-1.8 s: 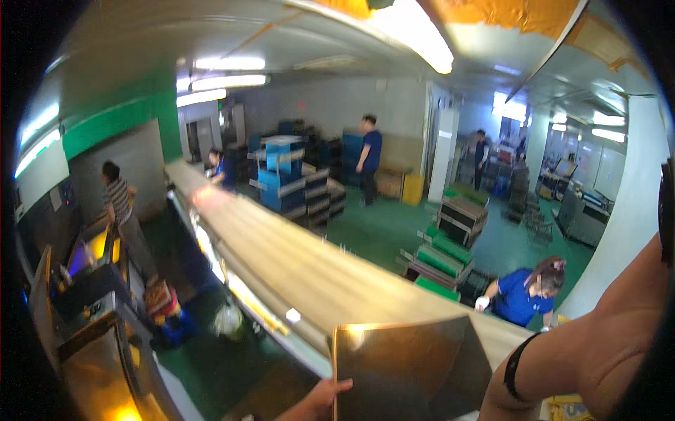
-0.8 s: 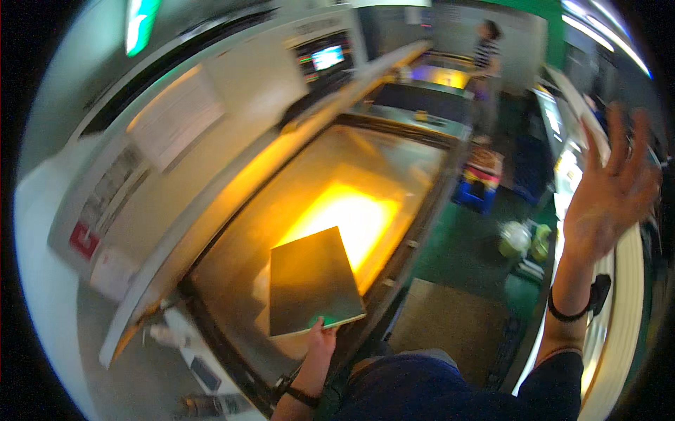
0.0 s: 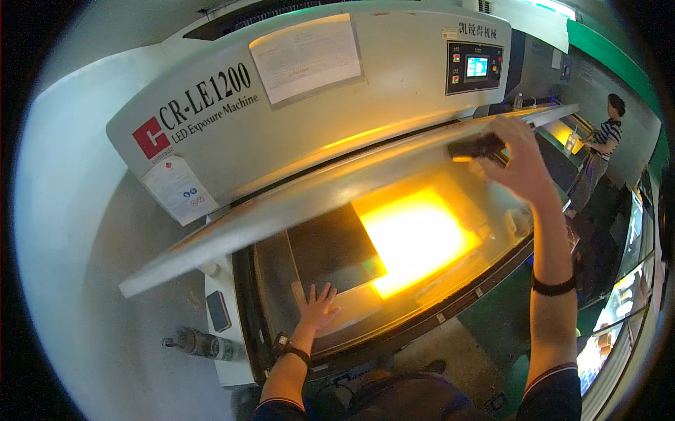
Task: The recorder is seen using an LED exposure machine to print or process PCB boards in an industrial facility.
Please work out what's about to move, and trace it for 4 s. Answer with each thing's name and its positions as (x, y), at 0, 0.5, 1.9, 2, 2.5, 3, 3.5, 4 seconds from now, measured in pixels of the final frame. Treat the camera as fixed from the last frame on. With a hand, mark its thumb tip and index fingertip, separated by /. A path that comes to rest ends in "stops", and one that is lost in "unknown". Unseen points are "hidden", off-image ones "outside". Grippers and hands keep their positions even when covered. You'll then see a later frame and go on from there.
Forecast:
yellow squeegee: hidden hidden hidden hidden hidden (477, 320) (472, 357) (382, 317)
lidded exposure frame with black handle: (353, 184) (388, 220) (394, 243) stops
left hand: (340, 309)/(335, 289) (406, 355)/(409, 334) (413, 295)/(393, 277) (416, 294)/(396, 275) (414, 297)/(392, 277) (410, 291)/(390, 273) (450, 332)/(438, 316) (341, 336)/(340, 316)
right hand: (482, 162)/(491, 135) (473, 308)/(487, 291) (490, 325)/(495, 310) (489, 322)/(495, 308) (475, 304)/(476, 298) (495, 328)/(491, 322) (524, 327)/(512, 325) (416, 303)/(402, 295)

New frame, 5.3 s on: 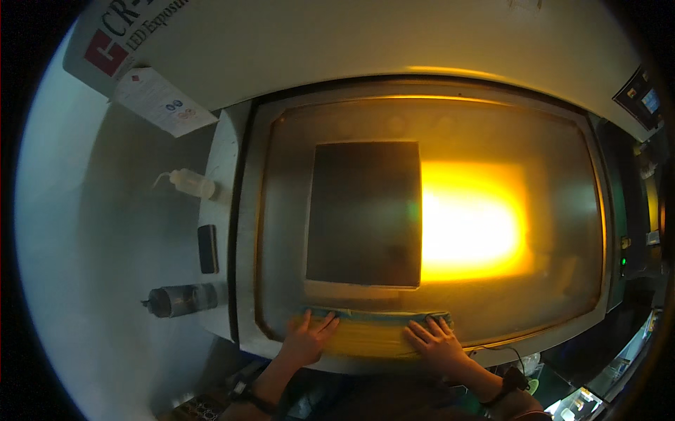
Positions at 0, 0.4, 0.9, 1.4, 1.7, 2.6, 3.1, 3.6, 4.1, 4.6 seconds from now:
yellow squeegee: (371, 335) (356, 186) (360, 140) (351, 333) (417, 331) (439, 307) (355, 269) (400, 179) (416, 306) (446, 327)
left hand: (321, 342)/(337, 318) (307, 191)/(323, 172) (311, 141)/(325, 119) (295, 336)/(312, 317) (353, 360)/(363, 329) (393, 347)/(407, 317) (311, 288)/(319, 266) (360, 217)/(370, 190) (366, 325)/(380, 302) (404, 371)/(396, 349)
right hand: (422, 347)/(408, 328) (409, 195)/(389, 171) (406, 139)/(387, 122) (407, 345)/(390, 327) (458, 336)/(456, 309) (601, 269)/(613, 266) (492, 382)/(510, 378) (482, 364)/(510, 354) (469, 318)/(466, 300) (494, 315)/(487, 310)

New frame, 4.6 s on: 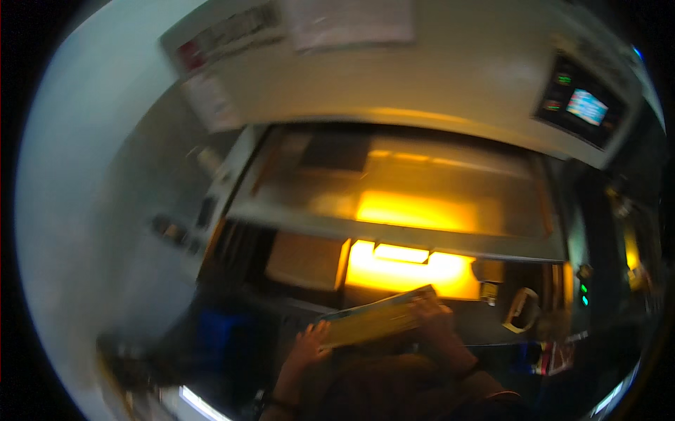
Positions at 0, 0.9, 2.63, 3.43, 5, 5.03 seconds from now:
green patterned circuit board: hidden outside outside (315, 261) (339, 217) (339, 217)
yellow squeegee: (377, 318) (421, 317) stops
lidded exposure frame with black handle: hidden (402, 191) (362, 147) (360, 186) (402, 241) (400, 241)
left hand: (330, 351)/(327, 325) outside outside (325, 306)/(335, 305) (289, 333)/(298, 326) (292, 328)/(300, 320)
right hand: (422, 313)/(415, 306) (412, 290)/(410, 271) (465, 243)/(476, 225) (426, 297)/(432, 278) (384, 369)/(396, 365) (382, 369)/(395, 364)

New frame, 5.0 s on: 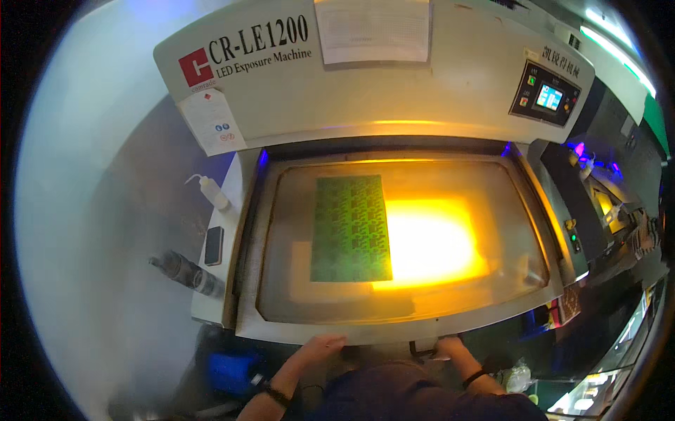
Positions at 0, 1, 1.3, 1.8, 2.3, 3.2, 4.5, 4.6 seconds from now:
yellow squeegee: hidden (440, 303) (440, 303) (440, 303) (442, 313) (505, 315) (351, 183) (348, 180)
lidded exposure frame with black handle: (405, 239) (403, 253) stops
left hand: (343, 344)/(345, 335) (373, 308)/(369, 287) (392, 329)/(394, 311) (393, 330)/(389, 313) (388, 330)/(393, 312) (359, 299)/(359, 275) (316, 184)/(326, 171) (314, 182)/(323, 169)
right hand: (430, 357)/(438, 349) (450, 377)/(462, 363) (466, 341)/(476, 328) (471, 318)/(475, 314) (463, 343)/(464, 331) (514, 355)/(516, 345) (379, 179)/(368, 166) (377, 178)/(366, 166)

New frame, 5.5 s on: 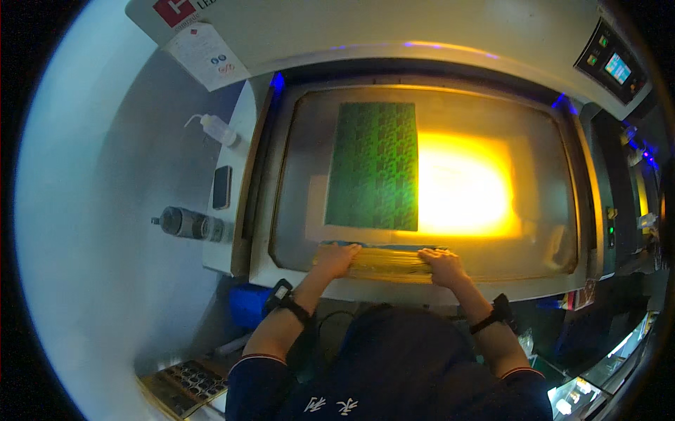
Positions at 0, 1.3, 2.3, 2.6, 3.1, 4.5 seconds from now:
yellow squeegee: (385, 263) (397, 107) (424, 282) (463, 279) (463, 285) (459, 289)
left hand: (348, 272)/(359, 253) (365, 110)/(375, 96) (388, 290)/(402, 270) (434, 291)/(443, 268) (430, 302)/(446, 276) (426, 303)/(441, 279)
right hand: (435, 271)/(420, 252) (438, 112)/(423, 99) (465, 286)/(459, 275) (501, 289)/(498, 277) (594, 243)/(603, 229) (593, 246)/(608, 243)

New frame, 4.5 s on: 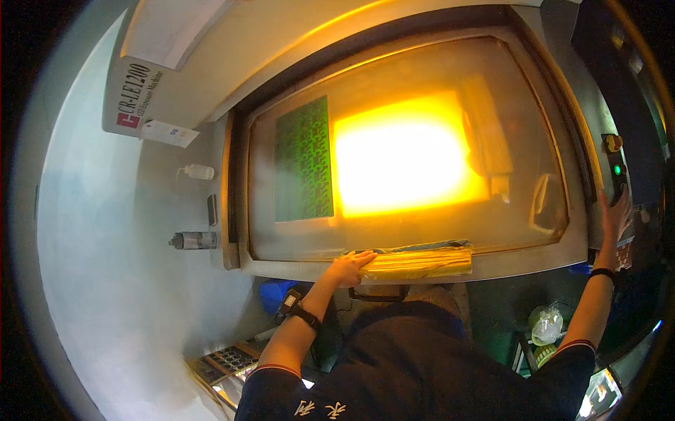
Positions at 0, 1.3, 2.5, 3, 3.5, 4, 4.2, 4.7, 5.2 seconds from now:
yellow squeegee: (411, 262) (360, 256) (349, 243) (367, 248) (432, 221) (426, 229) (426, 229) hidden hidden
lidded exposure frame with black handle: hidden hidden hidden hidden hidden (365, 114) (353, 129) (297, 172) (228, 192)
left hand: (360, 278)/(377, 253) (324, 266)/(338, 241) (327, 251)/(334, 230) (344, 287)/(342, 263) (342, 364)/(338, 354) (332, 333)/(329, 321) (316, 330)/(315, 320) (288, 281)/(291, 270) (295, 205)/(283, 196)
right hand: (605, 191)/(628, 185) (486, 293)/(503, 277) (389, 253)/(384, 229) (407, 234)/(400, 226) (469, 228)/(468, 211) (373, 219)/(369, 195) (378, 235)/(386, 222) (371, 293)/(393, 288) (283, 274)/(284, 285)

